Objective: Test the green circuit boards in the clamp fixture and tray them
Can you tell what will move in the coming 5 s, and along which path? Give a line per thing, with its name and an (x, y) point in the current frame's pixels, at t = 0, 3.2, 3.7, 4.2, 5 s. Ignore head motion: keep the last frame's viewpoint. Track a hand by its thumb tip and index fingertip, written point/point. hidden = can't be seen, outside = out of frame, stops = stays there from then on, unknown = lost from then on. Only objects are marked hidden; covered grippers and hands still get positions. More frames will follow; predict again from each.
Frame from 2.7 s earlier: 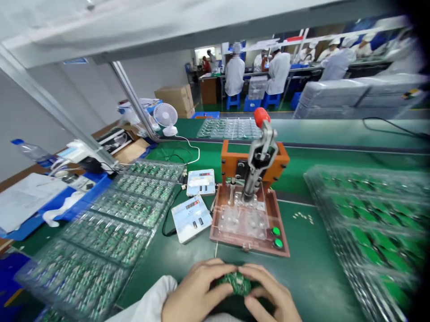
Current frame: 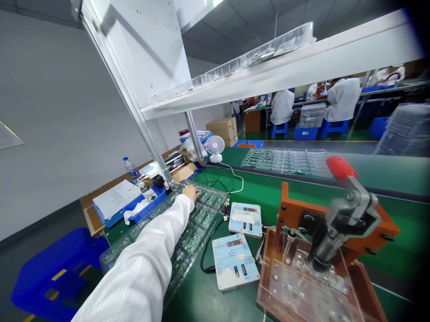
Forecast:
bunch of green circuit boards: hidden (186, 189) (212, 243) outside outside
left hand: (200, 193)/(197, 192) (189, 188)/(189, 186) unknown

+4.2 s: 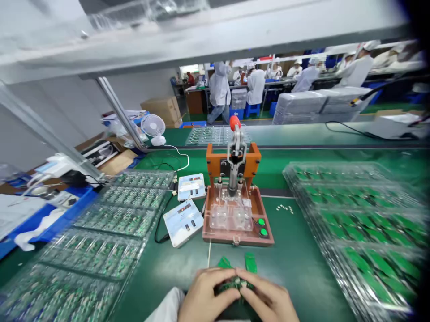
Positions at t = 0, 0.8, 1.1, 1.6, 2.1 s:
bunch of green circuit boards: (232, 285) (235, 279) (235, 280) (239, 279) (245, 281)
left hand: (235, 295)/(242, 277) (215, 266)/(221, 263) (222, 289)/(221, 267) (228, 273)/(228, 257) (233, 279)/(235, 263)

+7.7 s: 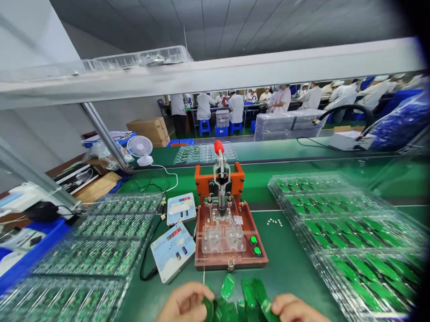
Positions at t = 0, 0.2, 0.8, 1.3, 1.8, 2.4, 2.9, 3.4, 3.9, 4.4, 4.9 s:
red-handled clamp lever: (218, 148) (218, 148) (218, 148) (218, 148) (218, 148) (219, 148) (213, 213) (220, 209) (222, 211) (223, 206) (223, 206)
oval green circuit board: hidden (205, 253) (215, 241) stops
oval green circuit board: hidden (262, 266) (235, 243) (232, 242) stops

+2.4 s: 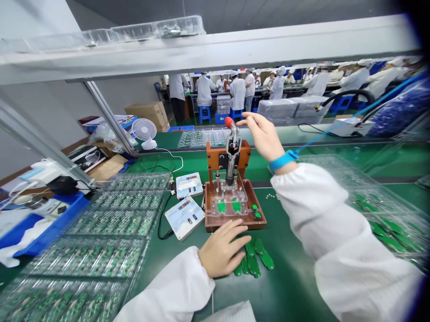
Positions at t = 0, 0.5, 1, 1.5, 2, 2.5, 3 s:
red-handled clamp lever: (230, 123) (239, 155) (234, 169) (235, 171) (236, 168) stops
left hand: (243, 253)/(251, 241) (243, 251)/(249, 245) (245, 251)/(250, 246) (237, 239)/(239, 240) (195, 218)/(194, 190) (194, 221)/(194, 190) (189, 224)/(189, 190)
right hand: (244, 115)/(239, 119) (247, 155)/(232, 136) (240, 191)/(231, 180) (238, 192)/(236, 180) stops

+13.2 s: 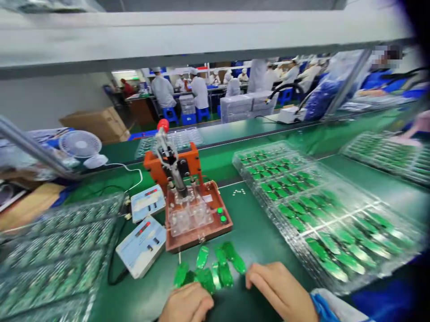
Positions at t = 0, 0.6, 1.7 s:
oval green circuit board: (181, 274) (181, 277) (184, 224)
oval green circuit board: (229, 250) (230, 251) (202, 218)
left hand: (209, 302)/(207, 314) (168, 287)/(187, 273) (181, 229)/(184, 223)
right hand: (251, 277)/(248, 296) (230, 260)/(227, 249) (201, 224)/(199, 216)

